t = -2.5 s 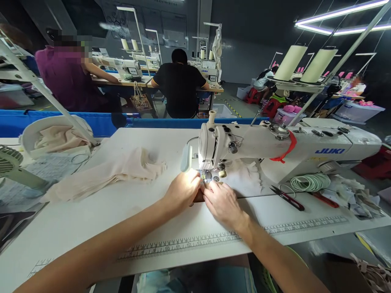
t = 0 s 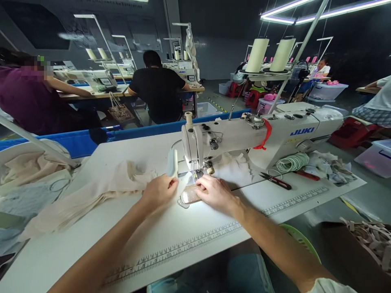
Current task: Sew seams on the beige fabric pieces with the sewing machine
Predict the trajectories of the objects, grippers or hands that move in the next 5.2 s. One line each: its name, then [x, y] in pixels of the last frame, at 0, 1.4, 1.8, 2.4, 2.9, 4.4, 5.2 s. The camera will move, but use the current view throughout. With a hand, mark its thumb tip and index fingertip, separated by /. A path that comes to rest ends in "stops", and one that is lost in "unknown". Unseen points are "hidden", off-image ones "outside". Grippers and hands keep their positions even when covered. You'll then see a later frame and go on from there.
beige fabric strip: [173, 203] [122, 217] stops
beige fabric strip: hidden [86, 200] [87, 201] [172, 216] [173, 211] [156, 196] [153, 193]
left hand: [175, 183]/[174, 190] [132, 187]/[136, 188] [99, 182]/[103, 185] [186, 188]/[183, 194] [193, 186]/[187, 189] [189, 193]/[196, 186] [190, 192]/[196, 188]
right hand: [198, 188]/[198, 189] [200, 188]/[199, 192] [206, 192]/[201, 196] [198, 203]/[193, 199] [206, 194]/[200, 196] [213, 183]/[207, 183] [206, 170]/[209, 180]

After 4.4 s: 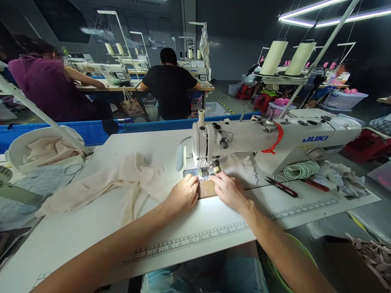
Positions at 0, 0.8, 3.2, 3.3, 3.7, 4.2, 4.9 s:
small pale fabric tab: hidden hidden hidden hidden [230, 167] [202, 187] [193, 191]
right hand: [218, 182]/[211, 182] [212, 169]/[213, 180] [245, 181]/[241, 183] [244, 171]/[241, 171] [243, 169]/[241, 171] [244, 174]/[241, 176] [245, 171]/[242, 171]

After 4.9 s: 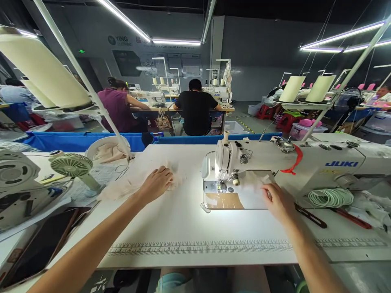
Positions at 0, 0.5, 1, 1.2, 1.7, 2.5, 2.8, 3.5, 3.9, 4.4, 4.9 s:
beige fabric strip: hidden hidden [145, 180] [158, 181] [180, 212] [182, 214] [180, 208] hidden hidden hidden hidden
left hand: [169, 180]/[169, 183] [168, 184]/[168, 184] [170, 183]/[168, 185] [180, 182]/[177, 186] [215, 194]/[209, 196] [213, 194]/[210, 195] [215, 196]/[217, 199] [214, 199]/[219, 196] [215, 197]/[220, 196] [215, 197]/[218, 198] [214, 192]/[218, 193]
right hand: [263, 189]/[260, 189] [264, 189]/[260, 189] [252, 199]/[246, 197] [221, 218]/[217, 210] [216, 206]/[217, 203] [220, 203]/[220, 204] [219, 205]/[220, 206] [228, 196]/[225, 196] [228, 196]/[226, 198] [231, 183]/[231, 190] [233, 184]/[233, 191]

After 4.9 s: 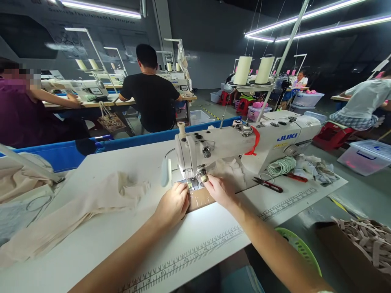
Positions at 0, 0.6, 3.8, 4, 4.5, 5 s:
beige fabric strip: hidden [154, 240] [99, 257] stops
beige fabric strip: hidden hidden [167, 227] [163, 239] [145, 223] [146, 218]
left hand: [185, 194]/[190, 193] [178, 207]/[172, 218] [185, 196]/[183, 199] [183, 196]/[185, 199] [186, 208]/[192, 205] [188, 200]/[191, 200]
right hand: [204, 179]/[206, 186] [183, 208]/[185, 198] [201, 202]/[194, 201] [200, 202]/[194, 201] [206, 193]/[196, 192] [209, 191]/[200, 190]

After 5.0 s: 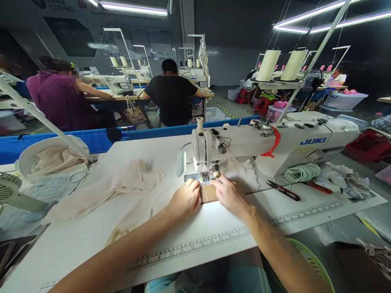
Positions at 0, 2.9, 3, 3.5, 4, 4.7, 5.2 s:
small pale fabric tab: hidden hidden hidden [237, 167] [198, 190] [193, 194] [193, 194]
right hand: [219, 187]/[211, 185] [248, 177]/[245, 180] [245, 174]/[243, 175] [244, 175]/[243, 176] [247, 176]/[244, 178] [247, 175]/[245, 175] [236, 184]/[232, 185]

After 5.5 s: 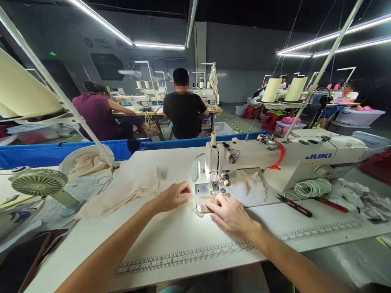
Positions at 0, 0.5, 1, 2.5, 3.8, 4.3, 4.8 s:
small pale fabric tab: [203, 201] [208, 199] [209, 200] hidden hidden hidden [208, 190]
beige fabric strip: [160, 207] [182, 216] [182, 215] hidden hidden hidden hidden
left hand: [190, 195]/[187, 198] [205, 200]/[203, 202] [205, 200]/[202, 202] [205, 200]/[207, 204] [209, 201]/[211, 202] [208, 200]/[210, 201] [198, 190]/[198, 195]
right hand: [213, 213]/[211, 210] [212, 209]/[212, 208] [218, 206]/[216, 209] [212, 208]/[213, 209] [222, 187]/[222, 192] [222, 184]/[222, 192] [219, 193]/[218, 195]

